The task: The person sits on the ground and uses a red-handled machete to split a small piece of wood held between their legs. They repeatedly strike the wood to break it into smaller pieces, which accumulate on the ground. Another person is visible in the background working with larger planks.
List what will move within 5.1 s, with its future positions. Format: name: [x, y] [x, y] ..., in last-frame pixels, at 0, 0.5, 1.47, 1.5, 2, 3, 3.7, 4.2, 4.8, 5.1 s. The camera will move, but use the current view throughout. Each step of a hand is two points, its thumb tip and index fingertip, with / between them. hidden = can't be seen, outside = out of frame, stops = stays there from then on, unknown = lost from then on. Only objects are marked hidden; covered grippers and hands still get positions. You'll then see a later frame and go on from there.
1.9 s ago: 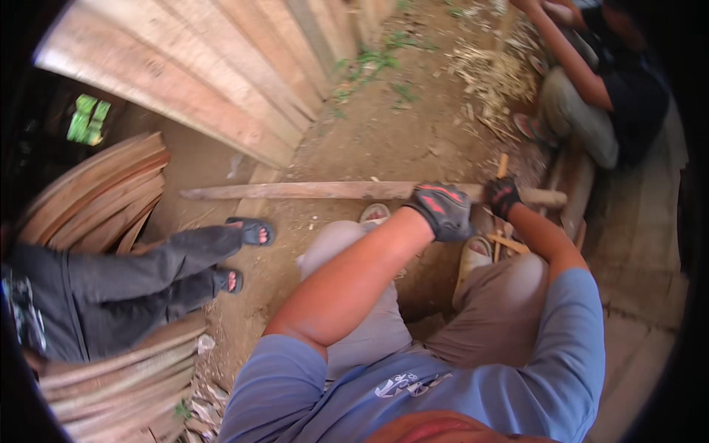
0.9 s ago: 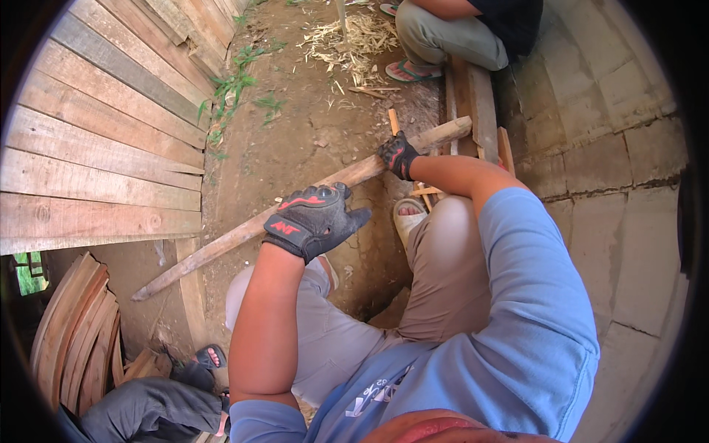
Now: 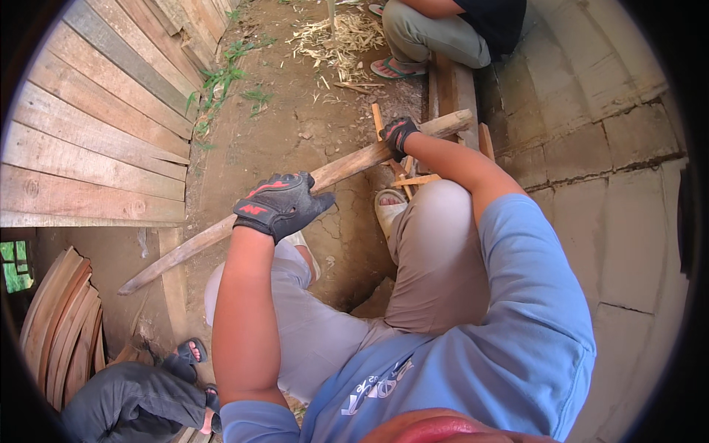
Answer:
red-handled hand saw: hidden [471, 188] [467, 193] [467, 195] [493, 186] [572, 210] [445, 270] [444, 243] [437, 216] [459, 142]
left hand: [333, 201]/[307, 190] [319, 211]/[296, 198] [303, 189]/[284, 183] [303, 183]/[284, 179] [316, 150]/[297, 152] [339, 141]/[324, 130] [387, 227]/[388, 206] [401, 190]/[408, 178] [391, 170]/[404, 142] [370, 160]/[352, 112]
right hand: [398, 157]/[389, 136] [487, 175]/[496, 170] [474, 169]/[481, 155] [474, 169]/[482, 156] [495, 174]/[503, 167] [567, 226]/[563, 216] [483, 314]/[494, 302] [490, 323]/[513, 282] [505, 268]/[488, 237] [492, 172]/[480, 153]

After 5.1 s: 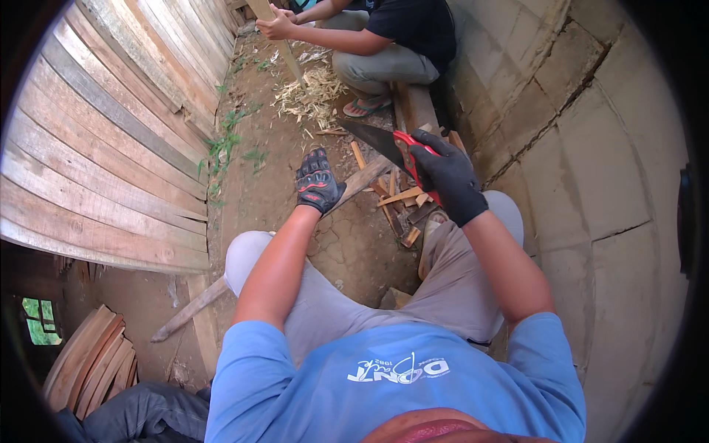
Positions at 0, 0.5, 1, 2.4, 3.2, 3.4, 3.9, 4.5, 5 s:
long tapered wooden stick: [286, 225] [312, 206] [317, 228] [314, 231] [310, 234] [314, 232] [314, 230] [329, 221] [322, 224]
red-handled hand saw: [388, 144] [384, 162] [398, 177] [423, 193] [411, 183] [409, 181] [417, 185] [400, 169] [424, 179]
left hand: [345, 184]/[322, 150] [349, 201]/[330, 177] [348, 212]/[344, 200] [353, 214]/[343, 202] [357, 216]/[344, 203] [360, 216]/[345, 201] [362, 218]/[345, 201] [396, 205]/[373, 187] [378, 199]/[369, 178]
right hand: [418, 156]/[413, 147] [395, 183]/[397, 168] [408, 192]/[409, 179] [442, 226]/[441, 203] [431, 208]/[432, 190] [428, 207]/[430, 190] [433, 207]/[434, 192] [409, 208]/[410, 184] [439, 203]/[443, 188]

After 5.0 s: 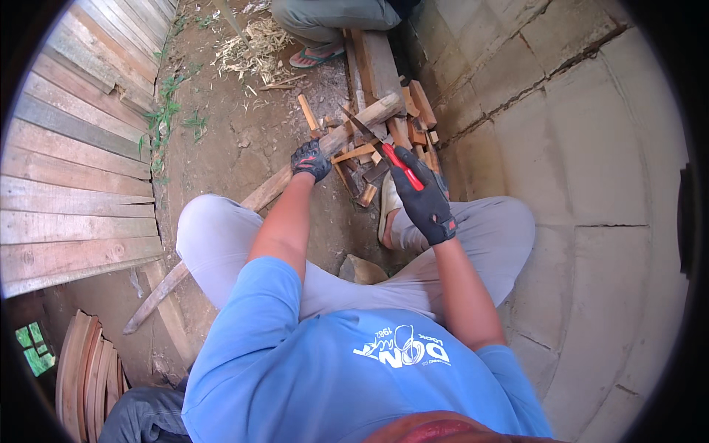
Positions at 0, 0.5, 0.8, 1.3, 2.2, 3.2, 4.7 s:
red-handled hand saw: [378, 142] [371, 155] [380, 152] [384, 154] [385, 150] [376, 145] [373, 140]
left hand: [328, 159]/[317, 135] [316, 170]/[302, 151] [324, 163]/[309, 150] [328, 157]/[319, 148] [329, 163]/[322, 152] stops
right hand: [396, 171]/[400, 151] [391, 181]/[392, 162] [404, 179]/[405, 159] [412, 182]/[413, 163] [416, 175]/[417, 156] [406, 166]/[406, 149] [401, 160]/[402, 144]

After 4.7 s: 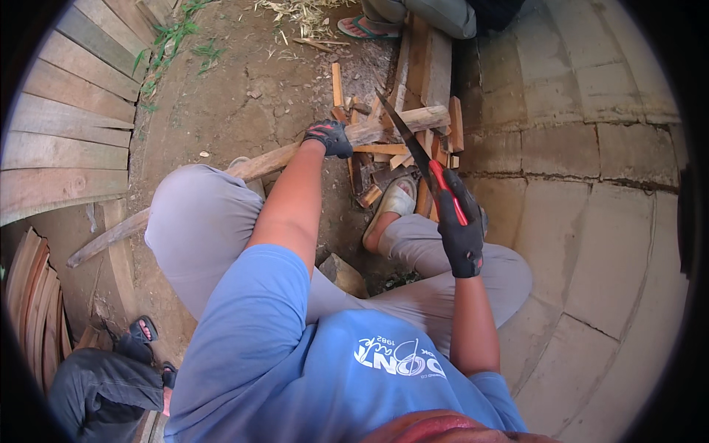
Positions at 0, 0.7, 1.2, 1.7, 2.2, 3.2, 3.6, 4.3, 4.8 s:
red-handled hand saw: [422, 158] [436, 180] [446, 180] [457, 177] [432, 183] [439, 180] [443, 151] [385, 99] [392, 105]
left hand: [344, 152]/[341, 138] [343, 154]/[341, 139] [342, 155]/[342, 141] [348, 146]/[340, 126] [362, 143]/[358, 126] [361, 141]/[356, 127] [361, 143]/[356, 130] [363, 145]/[358, 130] [366, 149]/[361, 128]
right hand: [446, 193]/[449, 175] [465, 225]/[468, 203] [474, 216]/[475, 199] [479, 213]/[478, 199] [452, 233]/[457, 213] [465, 222]/[469, 202] [467, 199]/[472, 177] [400, 110]/[404, 102] [406, 124]/[410, 112]

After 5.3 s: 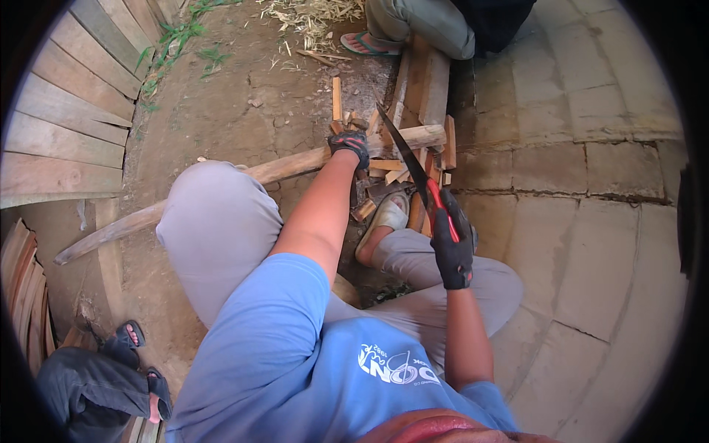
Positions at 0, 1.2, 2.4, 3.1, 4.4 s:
red-handled hand saw: [421, 177] [396, 123] [393, 121] [430, 194] [444, 207]
left hand: [360, 157]/[358, 142] [368, 170]/[362, 143] [364, 162]/[361, 146] [364, 161]/[359, 146] [366, 148]/[363, 139]
right hand: [441, 212]/[444, 195] [413, 144]/[417, 131] [407, 138]/[411, 125] [456, 232]/[458, 214] [470, 248]/[470, 229]

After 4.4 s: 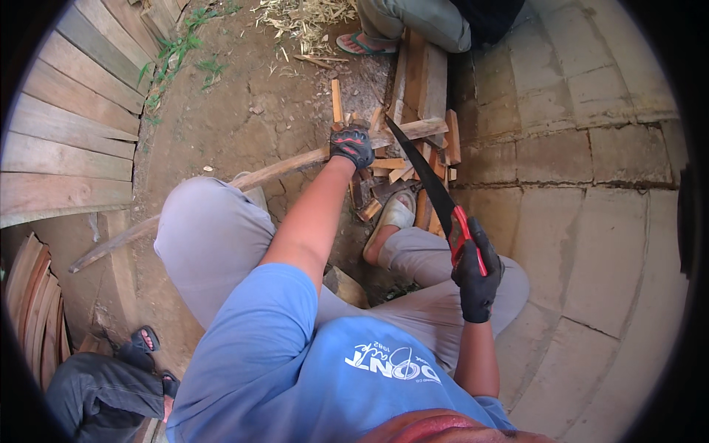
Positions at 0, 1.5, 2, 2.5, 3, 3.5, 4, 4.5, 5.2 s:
long tapered wooden stick: [266, 174] [192, 204] [176, 213] stops
red-handled hand saw: [442, 202] [435, 187] [428, 172] stops
right hand: [471, 243]/[471, 223] [443, 184]/[442, 163] [420, 159]/[413, 138] [417, 158]/[411, 138] stops

